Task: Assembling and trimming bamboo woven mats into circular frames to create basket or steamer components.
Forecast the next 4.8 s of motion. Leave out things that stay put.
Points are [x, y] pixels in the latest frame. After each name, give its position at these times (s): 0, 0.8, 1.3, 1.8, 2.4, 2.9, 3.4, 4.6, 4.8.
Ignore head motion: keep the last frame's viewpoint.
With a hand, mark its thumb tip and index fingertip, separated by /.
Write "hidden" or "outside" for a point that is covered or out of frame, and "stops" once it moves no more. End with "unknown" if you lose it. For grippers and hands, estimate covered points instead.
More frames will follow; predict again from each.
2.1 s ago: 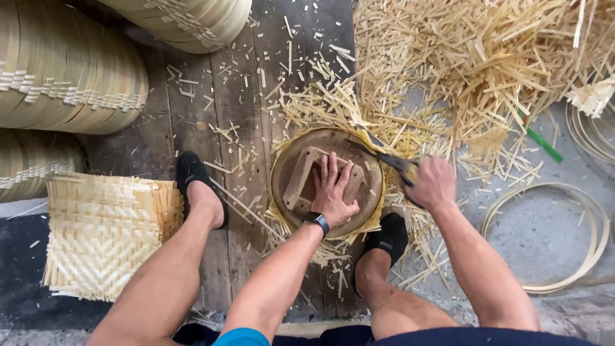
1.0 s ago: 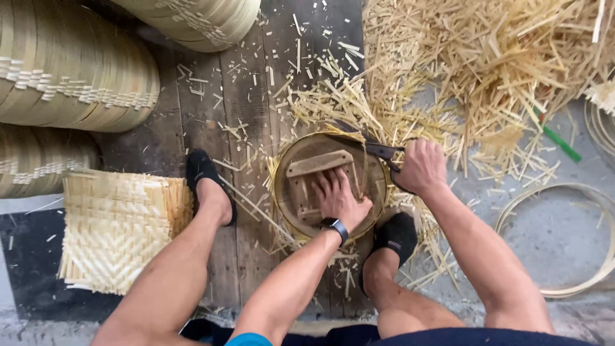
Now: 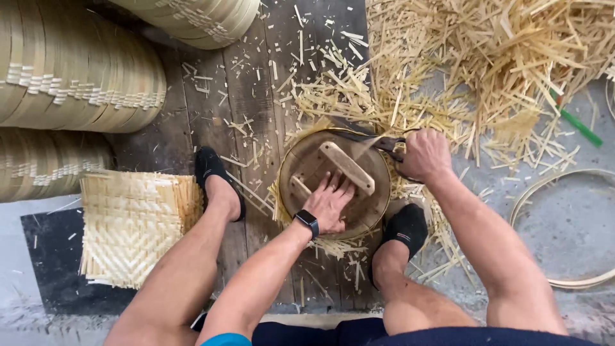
black scissors: [382, 143] [412, 154] [403, 155] [404, 158] [409, 157] [422, 151] [428, 149] [450, 137] [450, 137]
round wooden mold: [333, 183] [329, 178] [329, 182] [326, 183] [335, 181] [333, 187] [329, 187] [338, 201] [336, 198]
round woven bamboo tray: [333, 184] [329, 179] [329, 182] [326, 183] [335, 181] [333, 187] [329, 187] [338, 201] [336, 198]
left hand: [339, 227]/[351, 183] [355, 208]/[347, 162] [341, 218]/[359, 180] [367, 199]/[336, 165] [356, 213]/[351, 173] [339, 228]/[350, 189] [320, 240]/[345, 204] [367, 148]/[358, 146] [360, 145]/[353, 144]
right hand: [406, 161]/[417, 149] [428, 167]/[442, 160] [423, 165]/[439, 156] [421, 167]/[438, 161] [418, 167]/[439, 158] [431, 165]/[452, 155] [437, 165]/[452, 171] [389, 189]/[391, 191] [394, 191]/[398, 194]

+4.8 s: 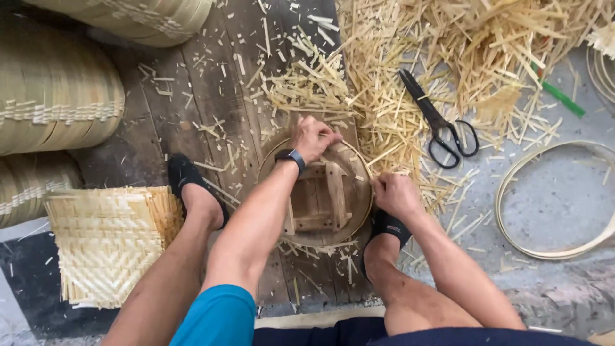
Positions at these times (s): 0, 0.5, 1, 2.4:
round wooden mold: [316, 193] [316, 191] [316, 187] [375, 187]
round woven bamboo tray: [316, 193] [316, 191] [317, 187] [287, 121]
left hand: [336, 135]/[329, 136] [276, 159]/[272, 155] [264, 204]/[262, 204] [234, 151]/[232, 135]
right hand: [373, 180]/[378, 183] [370, 187]/[373, 182] [367, 189]/[369, 185] [374, 158]/[361, 145]

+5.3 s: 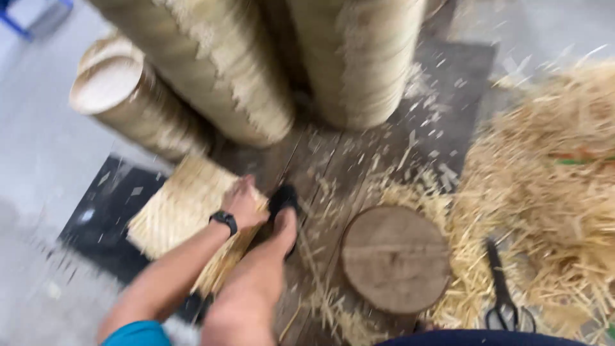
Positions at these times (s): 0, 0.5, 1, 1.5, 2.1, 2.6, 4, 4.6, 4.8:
square woven bamboo mat: [187, 211] [186, 227] [169, 215] [130, 183] [131, 197] [116, 187] [207, 195] [178, 190] [116, 215]
square woven bamboo mat: hidden hidden [208, 228] [208, 228] [208, 228] [208, 228] [208, 228] [292, 193] [359, 176]
left hand: [266, 213]/[250, 176] [217, 250]/[214, 252] [192, 213]/[192, 213] [235, 187]/[236, 187] [131, 219]/[127, 219] [105, 234]/[108, 229] [212, 217]/[207, 213] [241, 249]/[233, 232] [218, 263]/[206, 236]

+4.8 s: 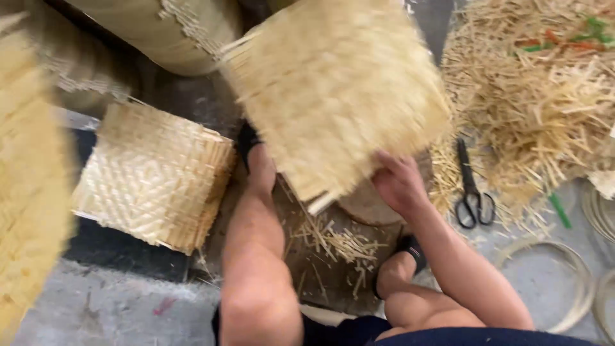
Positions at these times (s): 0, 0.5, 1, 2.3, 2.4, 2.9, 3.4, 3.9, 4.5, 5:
square woven bamboo mat: [29, 183] [244, 166] stops
square woven bamboo mat: [336, 91] [382, 165] [382, 167] [393, 179] [391, 177] [385, 184] [398, 176] stops
thin bamboo hoop: [541, 288] [541, 288] [541, 288] [541, 288] [541, 288] [558, 336] outside [595, 230] [564, 281] [578, 236]
left hand: [183, 217]/[162, 188] [263, 131]/[248, 104] [323, 158]/[316, 152] [335, 166]/[325, 157] [333, 171]/[326, 160] [331, 172]/[316, 147] [442, 151]/[431, 120] [458, 147]/[463, 166] [468, 136]/[441, 182] [427, 138]/[444, 164]
right hand: [380, 155]/[374, 148] [407, 227]/[406, 232] [423, 190]/[435, 188] [386, 209]/[399, 185] [393, 215]/[405, 192] [490, 313]/[491, 312] outside [607, 199]/outside [469, 175]/[481, 182] [584, 169]/[593, 189]

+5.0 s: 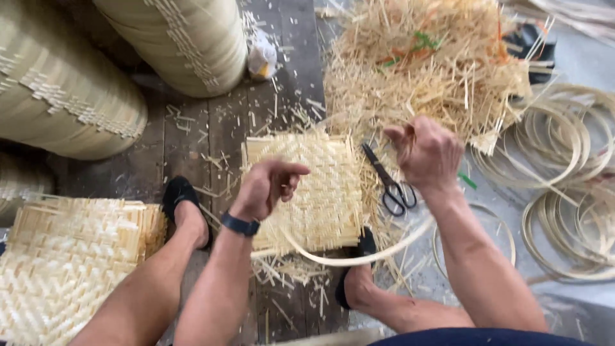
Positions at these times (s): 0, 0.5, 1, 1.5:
thin bamboo hoop: [354, 197] [336, 173] [316, 160] [273, 125]
left hand: [279, 159]/[301, 173] [262, 154]/[268, 167] [222, 144]/[243, 159] [230, 166]/[241, 183]
right hand: [386, 137]/[408, 147] [400, 137]/[383, 147] [390, 134]/[383, 156] [357, 174]/[337, 194]

